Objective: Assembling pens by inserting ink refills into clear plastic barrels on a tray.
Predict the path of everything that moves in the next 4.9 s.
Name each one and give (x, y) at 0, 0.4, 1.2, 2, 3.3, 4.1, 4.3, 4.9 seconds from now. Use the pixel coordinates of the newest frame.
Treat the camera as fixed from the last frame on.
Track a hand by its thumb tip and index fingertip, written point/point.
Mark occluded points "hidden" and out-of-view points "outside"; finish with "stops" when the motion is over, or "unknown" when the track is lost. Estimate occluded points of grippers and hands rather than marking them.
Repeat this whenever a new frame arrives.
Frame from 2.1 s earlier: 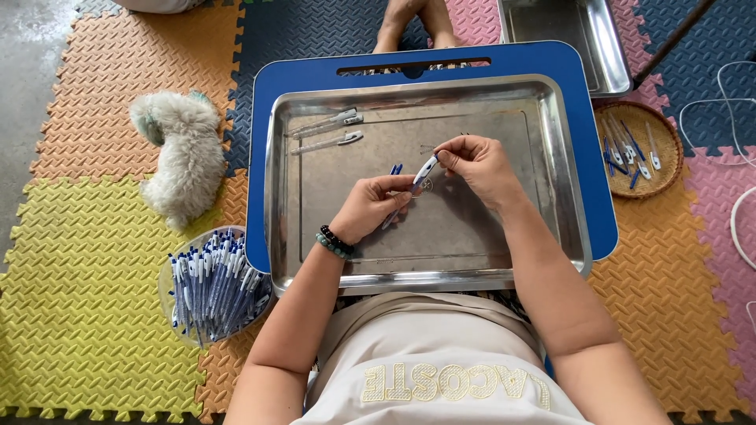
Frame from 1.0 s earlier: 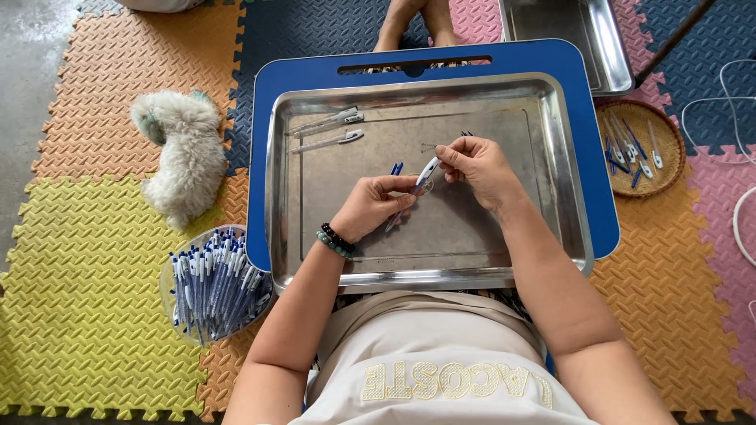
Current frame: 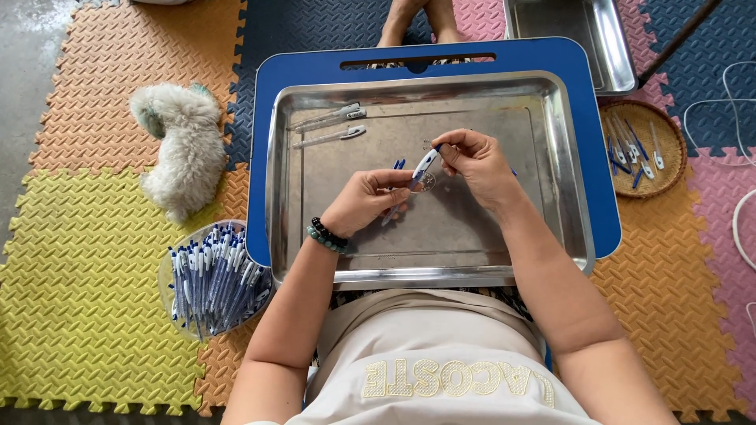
clear pen with white clip and blue refill: (413, 181) (231, 167) hidden hidden hidden hidden hidden hidden
clear pen barrel with white clip: (332, 138) (332, 138) (332, 138) (416, 185) (405, 182) (413, 191) (416, 193) (403, 174)
thin blue ink refill: hidden (478, 159) (478, 159) hidden (472, 139) (468, 128) (462, 133) (409, 144)
left hand: (411, 193)/(416, 172) (241, 197)/(236, 174) (252, 151)/(254, 140) (418, 194)/(422, 172) (406, 190)/(405, 167) (414, 200)/(418, 177) (415, 203)/(421, 180) (403, 183)/(404, 159)
right hand: (436, 146)/(434, 144) (402, 222)/(400, 214) (389, 244)/(388, 239) (439, 141)/(448, 135) (476, 148)/(479, 143) (461, 135)/(466, 132) (455, 139)/(459, 136) (460, 156)/(460, 151)

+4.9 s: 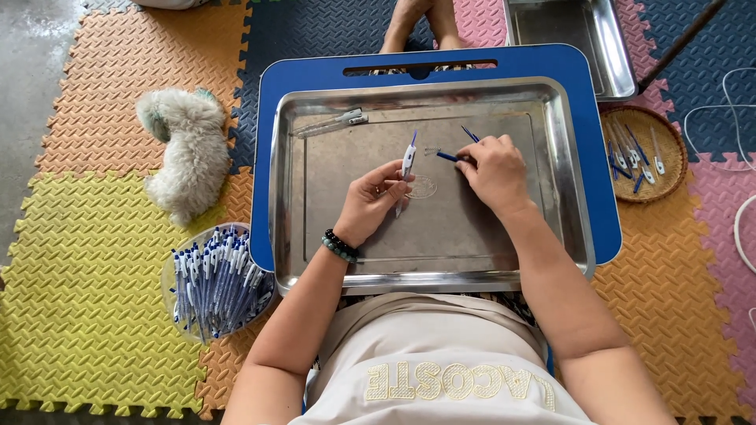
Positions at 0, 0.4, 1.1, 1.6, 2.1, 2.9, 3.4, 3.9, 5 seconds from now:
clear pen barrel with white clip: (405, 176) (407, 182) (420, 199) (424, 203) (425, 198) (422, 201) (422, 199) (391, 175) hidden
short blue pen plunger: (450, 157) (447, 144) (446, 161) (443, 165) (438, 167) hidden hidden hidden hidden
left hand: (405, 185)/(405, 161) (409, 188)/(408, 165) (421, 207)/(427, 184) (425, 213)/(431, 193) (424, 210)/(429, 190) (423, 211)/(427, 191) (424, 210)/(428, 189) (391, 191)/(394, 171) (272, 136)/(277, 129)
right hand: (462, 159)/(461, 154) (453, 148)/(455, 141) (452, 144)/(458, 139) (445, 148)/(450, 148) (440, 157)/(440, 156) (435, 163)/(444, 169) (436, 162)/(438, 167) (452, 139)/(451, 136) (444, 163)/(443, 159)

